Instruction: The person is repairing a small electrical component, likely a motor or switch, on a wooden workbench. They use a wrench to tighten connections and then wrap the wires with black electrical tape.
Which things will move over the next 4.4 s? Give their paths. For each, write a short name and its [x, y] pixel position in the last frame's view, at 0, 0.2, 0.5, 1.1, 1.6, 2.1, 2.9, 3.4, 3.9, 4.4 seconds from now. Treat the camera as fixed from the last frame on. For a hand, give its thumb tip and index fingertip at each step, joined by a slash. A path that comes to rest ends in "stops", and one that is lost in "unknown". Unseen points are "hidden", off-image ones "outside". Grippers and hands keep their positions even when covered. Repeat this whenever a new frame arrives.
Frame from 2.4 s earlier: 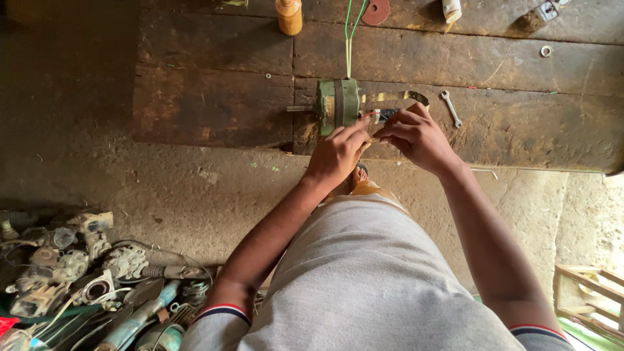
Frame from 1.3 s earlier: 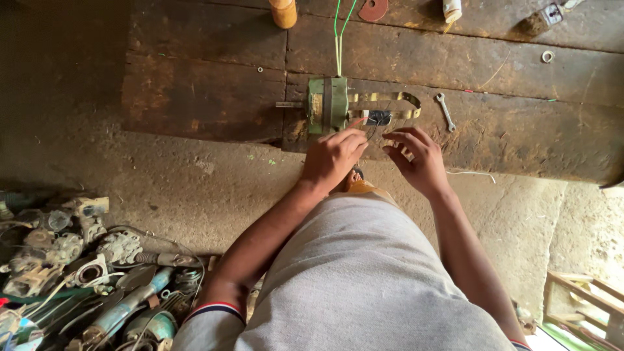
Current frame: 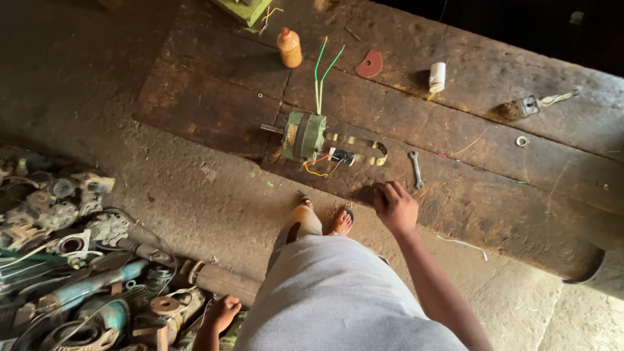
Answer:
left hand: [253, 294]/[247, 292] [264, 273]/[261, 266] [279, 264]/[276, 254] [241, 275]/[242, 256] [296, 224]/[302, 216] [252, 235]/[263, 263] [257, 215]/[252, 224] [264, 141]/[262, 138] [279, 177]/[277, 175] [283, 239]/[267, 228]
right hand: [377, 192]/[376, 186] [378, 196]/[378, 189] [382, 202]/[381, 193] [476, 300]/[480, 285] [382, 212]/[369, 200] [382, 278]/[377, 279] [419, 229]/[425, 234] [442, 184]/[446, 193] [470, 141]/[454, 148] outside

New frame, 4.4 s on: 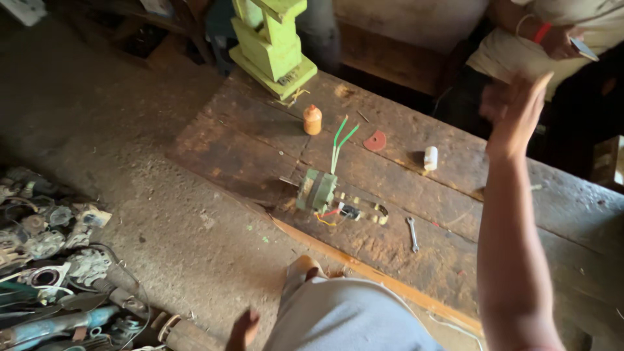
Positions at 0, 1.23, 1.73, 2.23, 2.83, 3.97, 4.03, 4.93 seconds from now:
black electrical tape roll: hidden [372, 160] [369, 181] [468, 192] [384, 263] [312, 237] stops
left hand: [272, 298]/[256, 286] [265, 310]/[257, 305] [287, 288]/[280, 285] [273, 269]/[270, 264] [371, 271]/[385, 259] [306, 235]/[310, 227] [305, 236]/[310, 227] [302, 234]/[302, 226]
right hand: [552, 76]/[518, 68] [433, 165]/[423, 163] [363, 193]/[361, 177] [464, 203]/[479, 195] [384, 275]/[383, 263] [307, 246]/[314, 242] [307, 245]/[314, 242] [303, 244]/[313, 229]

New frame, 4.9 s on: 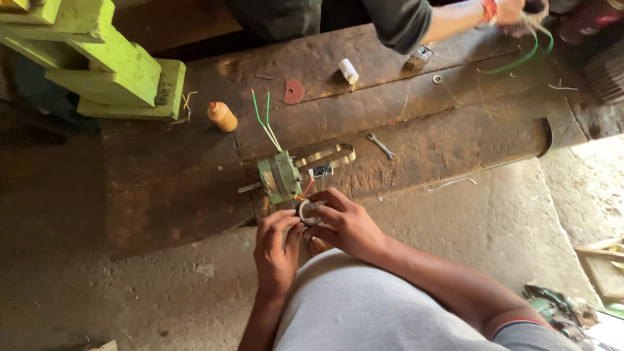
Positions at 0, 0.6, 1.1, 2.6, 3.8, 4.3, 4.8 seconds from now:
black electrical tape roll: [308, 212] [308, 206] [306, 208] [316, 239] [315, 244] [325, 227] [334, 197]
left hand: [299, 221]/[293, 215] [299, 220]/[293, 214] [299, 214]/[295, 205] [294, 252]/[303, 245] [300, 243]/[298, 229] [306, 219]/[305, 215] [312, 197]/[306, 193]
right hand: [308, 229]/[304, 209] [308, 226]/[306, 207] [314, 222]/[313, 215] [319, 236]/[314, 243] [321, 223]/[317, 243] [340, 218]/[327, 226] [340, 201]/[334, 195]

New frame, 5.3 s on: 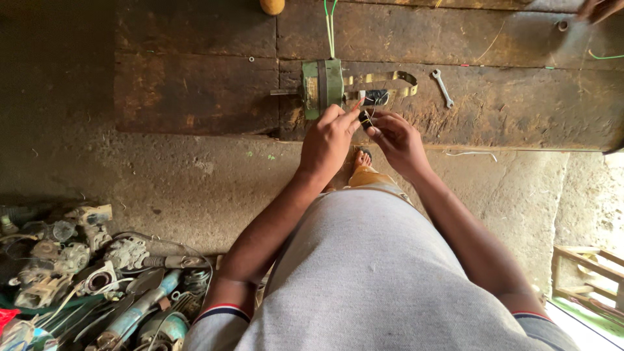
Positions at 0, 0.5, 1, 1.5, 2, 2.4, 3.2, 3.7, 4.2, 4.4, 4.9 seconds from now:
black electrical tape roll: [367, 121] [366, 124] [366, 116] [362, 106] [370, 133] [356, 112] [361, 106] [362, 117] [370, 104] [361, 97] [357, 107]
yellow and red motor wires: [362, 113] [363, 115] [353, 117] [351, 113] [360, 118] hidden hidden [363, 97] [368, 99] stops
left hand: [358, 124]/[356, 111] [356, 123]/[356, 118] [362, 132]/[352, 129] [359, 126]/[350, 125] [355, 123]/[348, 121] [355, 130]/[351, 123] [357, 126]/[357, 111] [354, 115]/[350, 112] [359, 117]/[351, 105] [359, 118]/[353, 104] [360, 116]/[350, 120]
right hand: [372, 131]/[369, 127] [371, 134]/[369, 129] [382, 112]/[375, 115] [375, 118]/[377, 112] [382, 129]/[386, 119] [361, 106]/[359, 99] [373, 113]/[374, 100] [369, 123]/[377, 115] [377, 114]/[377, 96] [363, 99]/[362, 89] [373, 125]/[378, 114]

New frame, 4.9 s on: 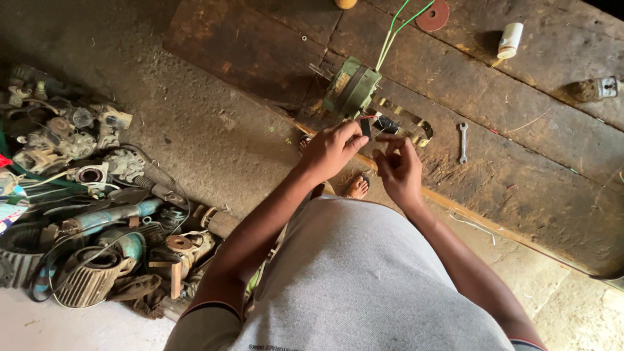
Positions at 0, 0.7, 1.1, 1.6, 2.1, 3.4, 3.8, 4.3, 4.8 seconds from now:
yellow and red motor wires: [371, 121] [364, 112] [365, 113] [345, 126] [370, 126] [370, 139] [353, 124] [366, 125] [372, 125]
left hand: [364, 138]/[354, 137] [358, 143]/[360, 130] [356, 135]/[357, 125] [365, 151]/[357, 143] [351, 137]/[356, 132] [362, 130]/[356, 130] [357, 134]/[347, 129] [344, 137]/[355, 139] [363, 123]/[354, 125]
right hand: [374, 153]/[382, 144] [369, 129]/[373, 122] [371, 140]/[368, 116] [370, 139]/[362, 129] [376, 141]/[368, 133] [373, 145]/[376, 135] [376, 143]/[366, 134] [376, 143]/[372, 138] [375, 144]/[372, 137]

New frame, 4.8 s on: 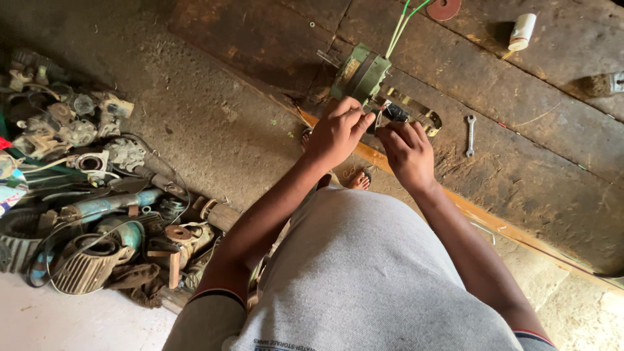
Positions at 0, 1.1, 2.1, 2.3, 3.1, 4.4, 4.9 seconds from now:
black electrical tape roll: [374, 120] [370, 127] [380, 118] [374, 116] [388, 141] [384, 122] [383, 128]
yellow and red motor wires: [380, 119] [375, 113] [370, 106] [372, 107] [378, 114] hidden hidden
left hand: [372, 117]/[362, 119] [362, 132]/[368, 116] [370, 135]/[368, 124] [372, 132]/[368, 124] [375, 129]/[368, 125] [380, 139]/[382, 130] [380, 134]/[375, 131]
right hand: [382, 138]/[380, 131] [381, 133]/[378, 125] [388, 121]/[390, 127] [380, 111]/[389, 114] [401, 137]/[395, 143] [390, 135]/[386, 124] [377, 144]/[383, 133]

